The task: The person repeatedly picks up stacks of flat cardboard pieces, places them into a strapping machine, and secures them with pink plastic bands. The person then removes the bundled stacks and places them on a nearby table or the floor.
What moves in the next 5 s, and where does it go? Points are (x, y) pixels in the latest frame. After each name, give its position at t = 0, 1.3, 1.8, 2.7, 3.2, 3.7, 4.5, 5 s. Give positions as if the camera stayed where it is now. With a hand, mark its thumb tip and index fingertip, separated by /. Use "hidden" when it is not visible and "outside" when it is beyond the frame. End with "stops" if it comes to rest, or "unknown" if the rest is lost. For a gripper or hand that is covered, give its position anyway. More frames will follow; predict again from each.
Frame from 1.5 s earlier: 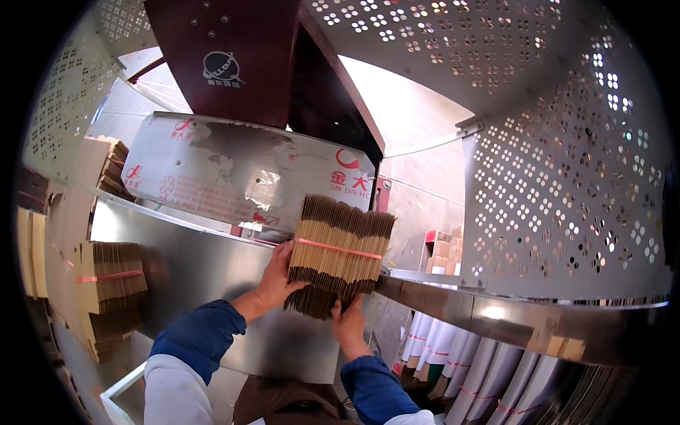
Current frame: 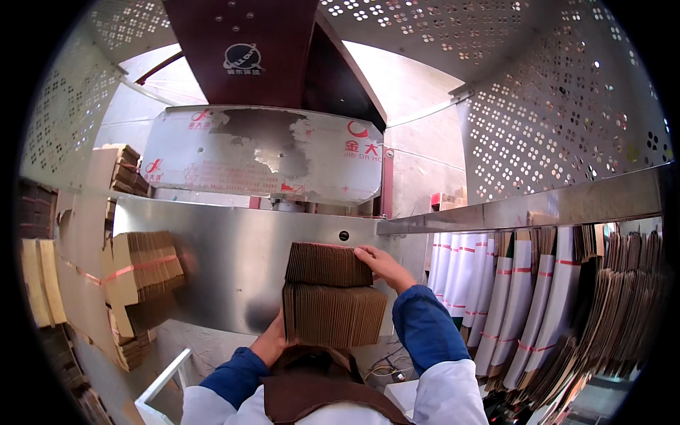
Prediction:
strapped bundle of flat cardboard pieces: (331, 294) (351, 257) (351, 257) (351, 257) (351, 257) (351, 257) (351, 252) (332, 202)
strapped bundle of flat cardboard pieces: (143, 276) (143, 276) (143, 276) (138, 283) (190, 295) (278, 301) (279, 298) (248, 232)
right hand: (359, 250)/(357, 250) (344, 322)/(339, 323) (245, 310)/(248, 309) (166, 354)/(174, 337) (226, 348)/(231, 339) (344, 303)/(336, 305) (403, 272)/(401, 266) (375, 239)/(371, 239)

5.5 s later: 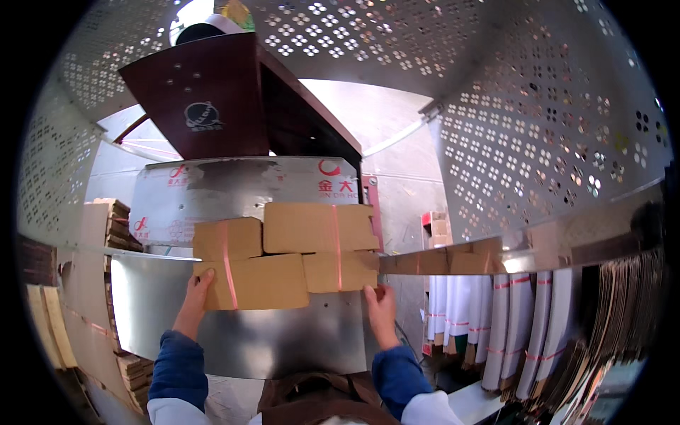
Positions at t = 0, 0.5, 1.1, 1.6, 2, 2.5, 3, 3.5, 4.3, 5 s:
strapped bundle of flat cardboard pieces: (323, 244) (320, 236) (320, 243) (320, 240) (313, 243) (319, 235) (320, 239) (315, 233) (241, 308) (126, 349)
strapped bundle of flat cardboard pieces: (244, 268) (245, 257) (242, 261) (243, 259) (243, 259) (242, 257) (241, 256) (245, 255) (201, 365) (139, 403)
left hand: (209, 271)/(211, 268) (213, 258)/(214, 258) (213, 259)/(220, 257) (220, 257)/(225, 258) (222, 256)/(224, 257) (216, 258)/(221, 258) (218, 257)/(220, 254) (217, 256)/(219, 252) (207, 376)/(207, 365) (190, 402)/(195, 398)
right hand: (370, 287)/(376, 283) (307, 255)/(302, 231) (306, 291)/(296, 270) (310, 291)/(300, 270) (308, 289)/(300, 268) (306, 290)/(297, 269) (307, 290)/(298, 268) (326, 263)/(330, 239) (291, 265)/(300, 259) (144, 260)/(147, 243)

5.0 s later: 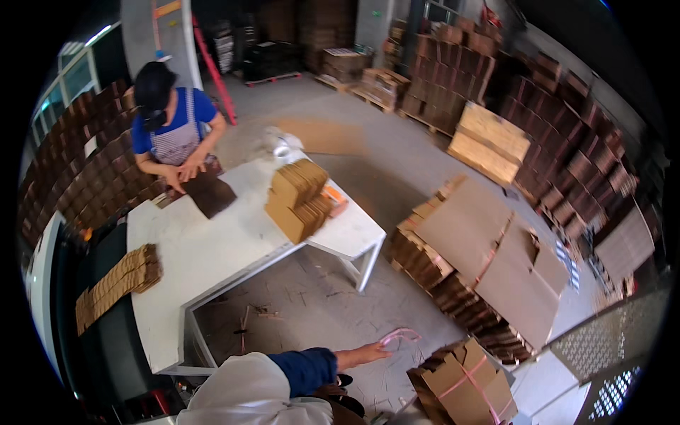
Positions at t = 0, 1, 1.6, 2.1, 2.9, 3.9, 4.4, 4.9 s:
thick stack of flat cardboard pieces: (297, 200) (297, 200) (297, 200) (290, 207) (282, 209) (360, 367) outside outside
left hand: (392, 354)/(388, 345) (239, 266)/(235, 262) (279, 252)/(262, 242) (244, 199)/(244, 195) (268, 251)/(253, 227) (313, 340)/(341, 332) outside outside
right hand: (504, 421)/(509, 423) (339, 246)/(344, 239) (352, 177)/(352, 182) (332, 189)/(336, 201) (317, 193)/(316, 197) outside/(401, 418) outside outside

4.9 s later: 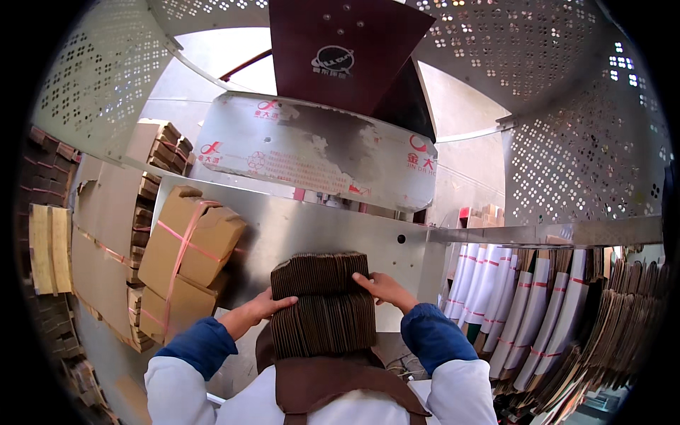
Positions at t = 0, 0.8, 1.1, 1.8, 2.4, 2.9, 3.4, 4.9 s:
thick stack of flat cardboard pieces: (322, 304) (337, 283) (357, 275) (393, 296) (365, 292) (365, 288) (402, 280) (306, 313)
left hand: (296, 299)/(289, 288) (311, 290)/(284, 249) (376, 283)/(343, 237) (401, 310)/(396, 285) (392, 323)/(391, 305) (395, 326)/(394, 315) (415, 313)/(418, 291) (274, 345)/(267, 303)
right hand: (356, 275)/(365, 285) (374, 261)/(367, 265) (388, 265)/(371, 263) (419, 283)/(422, 253) (363, 167)/(351, 168) (399, 169)/(382, 164) (439, 225)/(426, 218) (354, 309)/(360, 296)

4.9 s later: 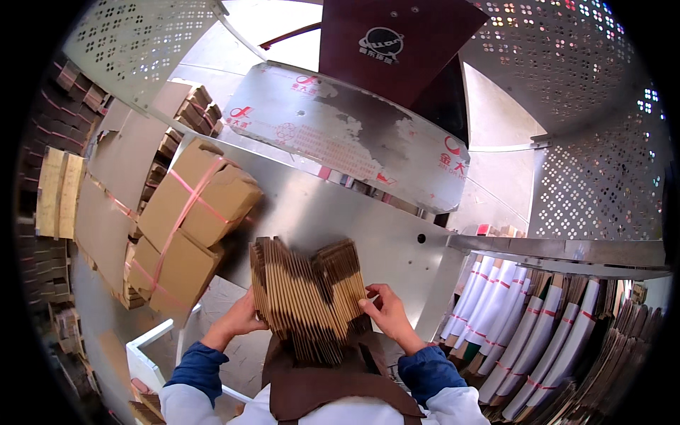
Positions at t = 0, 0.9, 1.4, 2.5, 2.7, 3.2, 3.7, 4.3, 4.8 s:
thick stack of flat cardboard pieces: (309, 297) (314, 278) (317, 274) (363, 291) (390, 253) (426, 246) (425, 246) (424, 247) (437, 219)
left hand: (268, 326)/(269, 281) (286, 305)/(259, 259) (285, 323)/(273, 252) (342, 273)/(335, 249) (359, 283)/(353, 237) (395, 271)/(384, 228) (399, 268)/(386, 228) (400, 269)/(384, 229) (404, 239)/(400, 201)
right hand: (362, 303)/(369, 291) (363, 296)/(371, 269) (353, 324)/(370, 267) (390, 274)/(394, 264) (414, 288)/(440, 246) (435, 279)/(461, 254) (423, 287)/(440, 282) (423, 290)/(441, 282) (432, 267)/(448, 259)

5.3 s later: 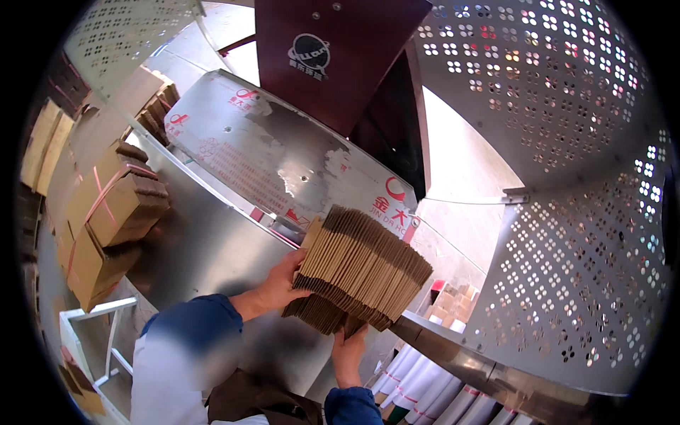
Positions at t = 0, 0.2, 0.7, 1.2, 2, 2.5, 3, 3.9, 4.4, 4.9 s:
thick stack of flat cardboard pieces: (358, 271) (358, 269) (361, 269) (361, 271) (362, 271) (363, 273) (301, 342) (222, 350) (168, 296) (136, 282)
left hand: (312, 292)/(306, 252) (313, 291)/(308, 250) (316, 290)/(312, 248) (313, 291)/(313, 249) (314, 291)/(313, 249) (314, 286)/(313, 245) (263, 357)/(254, 296) (220, 354)/(208, 286) (178, 298)/(157, 268) (136, 387)/(134, 393)
right hand: (340, 329)/(366, 320) (339, 328)/(366, 319) (340, 328)/(367, 319) (337, 328)/(364, 320) (337, 328)/(362, 321) (337, 327)/(365, 321) (309, 373)/(352, 344) (336, 341)/(327, 307) (233, 263)/(249, 250) (127, 262)/(138, 227)

